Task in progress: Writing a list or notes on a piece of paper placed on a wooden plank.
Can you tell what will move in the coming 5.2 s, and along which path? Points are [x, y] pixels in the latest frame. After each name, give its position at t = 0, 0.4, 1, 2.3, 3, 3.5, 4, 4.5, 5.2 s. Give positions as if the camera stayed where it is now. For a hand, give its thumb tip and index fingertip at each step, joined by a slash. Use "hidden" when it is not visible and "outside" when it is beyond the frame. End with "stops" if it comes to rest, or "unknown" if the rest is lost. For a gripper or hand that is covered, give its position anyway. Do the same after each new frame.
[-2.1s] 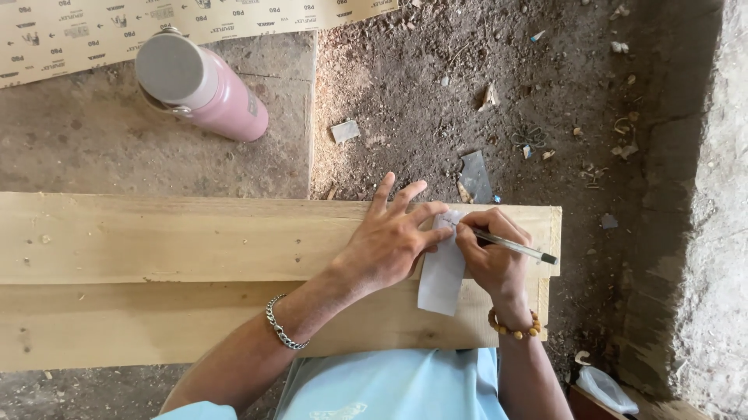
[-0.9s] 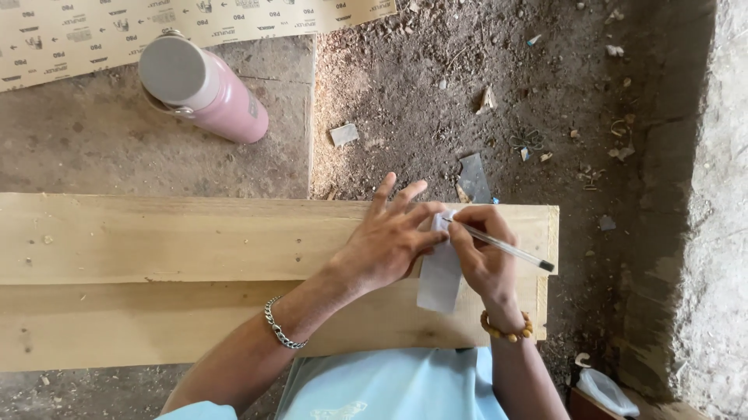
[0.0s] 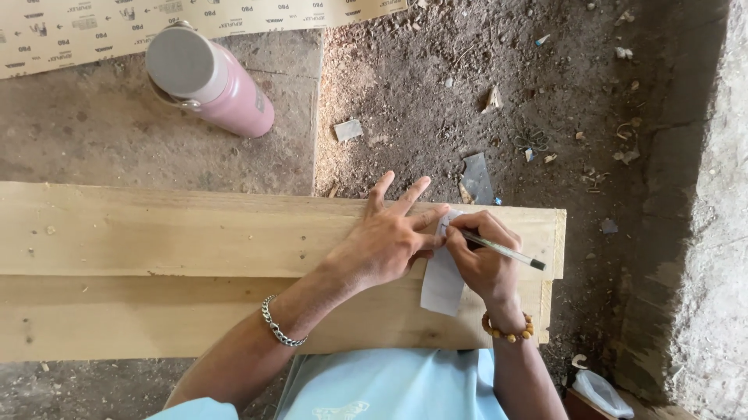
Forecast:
left hand: [423, 245]/[442, 242] [419, 243]/[443, 239] [427, 251]/[433, 244] [426, 255]/[444, 244] [423, 252]/[430, 253] stops

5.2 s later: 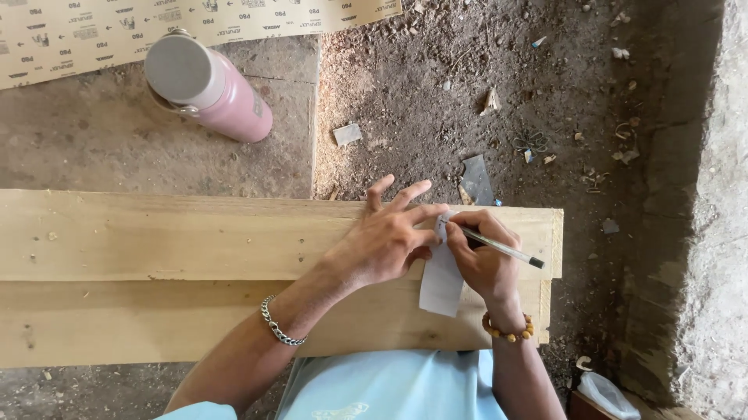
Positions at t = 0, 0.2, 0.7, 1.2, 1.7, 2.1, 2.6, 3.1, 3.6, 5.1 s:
clear ballpoint pen with dark end cap: [494, 244] [497, 244] [515, 248] [502, 250] [498, 251] [494, 251] [494, 251] [494, 251] [495, 252] [509, 252]
left hand: [414, 243]/[430, 249] [421, 250]/[433, 247] [422, 250]/[438, 248] [417, 246]/[441, 245] [423, 250]/[440, 248] [423, 253]/[435, 249] [423, 250]/[438, 249] [419, 245]/[434, 251] [422, 249]/[436, 251] [420, 263]/[439, 255]
right hand: [451, 223]/[456, 217] [456, 222]/[459, 219] [470, 226]/[473, 220] [462, 229]/[467, 225] [455, 230]/[460, 228] [452, 230]/[456, 228] [455, 229]/[460, 227] [456, 230]/[458, 228] [457, 230]/[460, 228] [471, 229]/[471, 224]

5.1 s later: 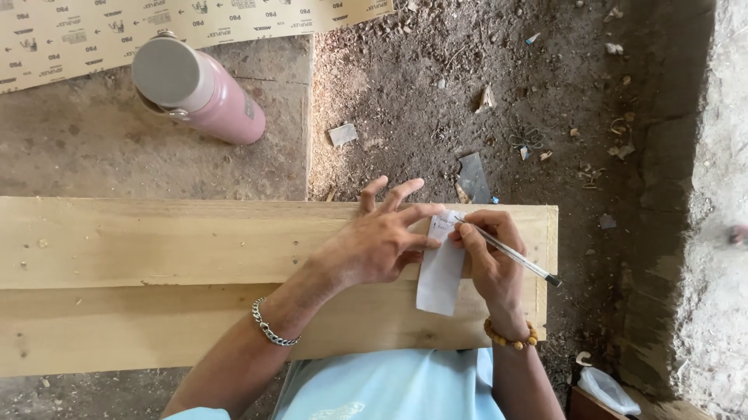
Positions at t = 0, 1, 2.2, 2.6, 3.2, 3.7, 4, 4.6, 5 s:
clear ballpoint pen with dark end cap: [506, 250] [496, 254] stops
left hand: [417, 262]/[436, 254] [405, 265]/[432, 259] [400, 260]/[440, 250] [401, 260]/[434, 255] [408, 260]/[440, 257] stops
right hand: [468, 227]/[468, 223] [455, 233]/[459, 229] [448, 232]/[451, 229] [447, 235]/[450, 232] stops

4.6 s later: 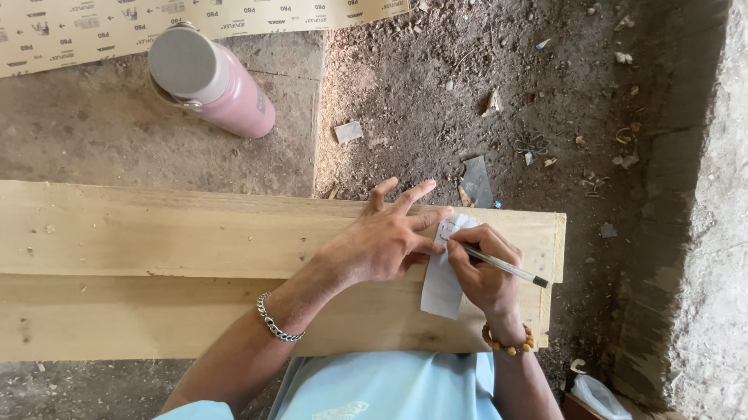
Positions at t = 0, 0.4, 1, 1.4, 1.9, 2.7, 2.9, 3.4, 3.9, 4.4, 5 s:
right hand: [454, 241]/[456, 239] [454, 240]/[456, 241] [460, 240]/[464, 239] [458, 241]/[461, 239] [461, 240]/[463, 240] [461, 241]/[464, 240] [461, 242]/[464, 241] [464, 242]/[467, 242] stops

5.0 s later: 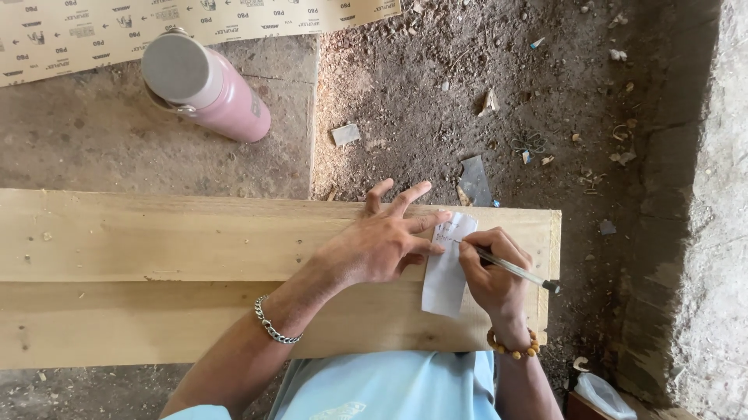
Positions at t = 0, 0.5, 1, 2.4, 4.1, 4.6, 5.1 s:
clear ballpoint pen with dark end cap: [506, 265] [502, 263] [505, 264] [488, 272] hidden hidden hidden
left hand: [413, 262]/[440, 257] [411, 256]/[442, 257] [413, 256]/[440, 257] [391, 294]/[429, 279] [427, 197]/[457, 182] [399, 263]/[398, 252] [394, 298]/[398, 269]

